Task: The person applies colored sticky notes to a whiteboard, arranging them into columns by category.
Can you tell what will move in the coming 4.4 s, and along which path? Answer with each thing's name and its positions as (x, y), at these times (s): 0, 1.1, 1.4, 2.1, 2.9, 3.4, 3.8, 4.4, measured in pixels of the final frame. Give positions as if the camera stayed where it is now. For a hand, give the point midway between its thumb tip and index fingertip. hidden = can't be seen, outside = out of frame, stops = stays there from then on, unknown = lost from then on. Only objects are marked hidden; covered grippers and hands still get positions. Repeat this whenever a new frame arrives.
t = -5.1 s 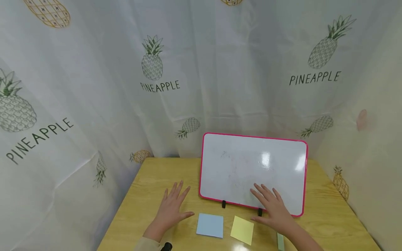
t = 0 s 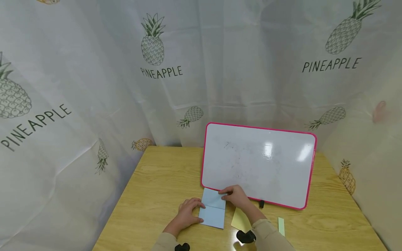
light blue sticky note: (214, 198) (216, 189) (217, 186) (219, 181) (218, 156) (219, 143) (219, 139) (219, 136)
left hand: (205, 218) (205, 218) (205, 215) (209, 179) (213, 155) (212, 141) (212, 138) (212, 135)
right hand: (222, 199) (225, 191) (227, 185) (231, 179) (229, 160) (230, 149) (230, 144) (230, 142)

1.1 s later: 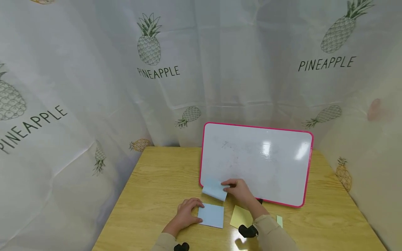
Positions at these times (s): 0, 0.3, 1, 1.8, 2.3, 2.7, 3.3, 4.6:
light blue sticky note: (214, 189) (216, 186) (217, 180) (216, 155) (217, 142) (216, 138) stops
left hand: (204, 218) (203, 215) (207, 178) (211, 154) (209, 141) (210, 137) stops
right hand: (223, 190) (226, 185) (229, 179) (227, 159) (228, 148) (228, 143) stops

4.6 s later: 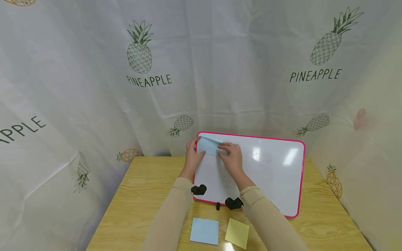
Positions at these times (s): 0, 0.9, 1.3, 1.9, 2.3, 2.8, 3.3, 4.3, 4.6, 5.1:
left hand: (203, 145) (203, 145) (203, 145) (199, 146) (190, 149) (186, 154) (190, 167) (199, 220) (199, 238) (199, 242)
right hand: (219, 151) (221, 151) (217, 150) (209, 149) (204, 148) (198, 149) (206, 165) (213, 219) (212, 232) (212, 237)

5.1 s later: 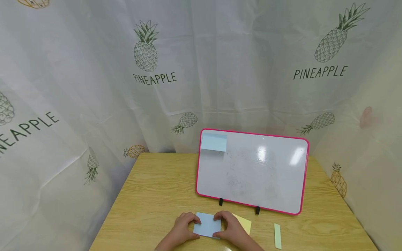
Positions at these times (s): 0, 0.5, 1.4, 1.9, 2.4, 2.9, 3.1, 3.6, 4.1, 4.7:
light blue sticky note: hidden (207, 224) (206, 220) (207, 218) (208, 215) (209, 212) (210, 213) (210, 212) stops
left hand: (201, 235) (201, 233) (201, 225) (200, 224) (198, 226) (200, 229) stops
right hand: (214, 231) (214, 233) (213, 228) (214, 218) (216, 215) (218, 212) (217, 214) (217, 218) (218, 214) (217, 209)

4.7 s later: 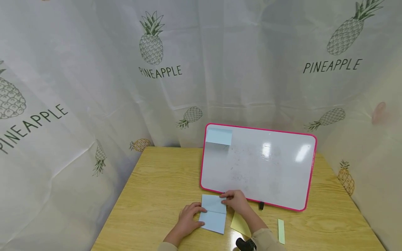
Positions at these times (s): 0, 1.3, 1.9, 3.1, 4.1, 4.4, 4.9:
light blue sticky note: (214, 204) (215, 199) (222, 186) (218, 170) (216, 160) stops
left hand: (207, 222) (207, 222) (207, 221) (208, 170) (208, 158) stops
right hand: (222, 203) (225, 197) (234, 188) (231, 177) (227, 165) stops

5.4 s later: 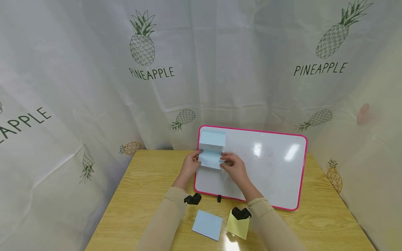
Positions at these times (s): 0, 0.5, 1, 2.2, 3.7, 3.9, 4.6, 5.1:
left hand: (202, 158) (203, 159) (202, 159) (199, 159) (191, 175) (193, 185) (202, 223) (201, 232)
right hand: (221, 164) (222, 166) (221, 170) (208, 165) (206, 178) (206, 187) (207, 222) (205, 238)

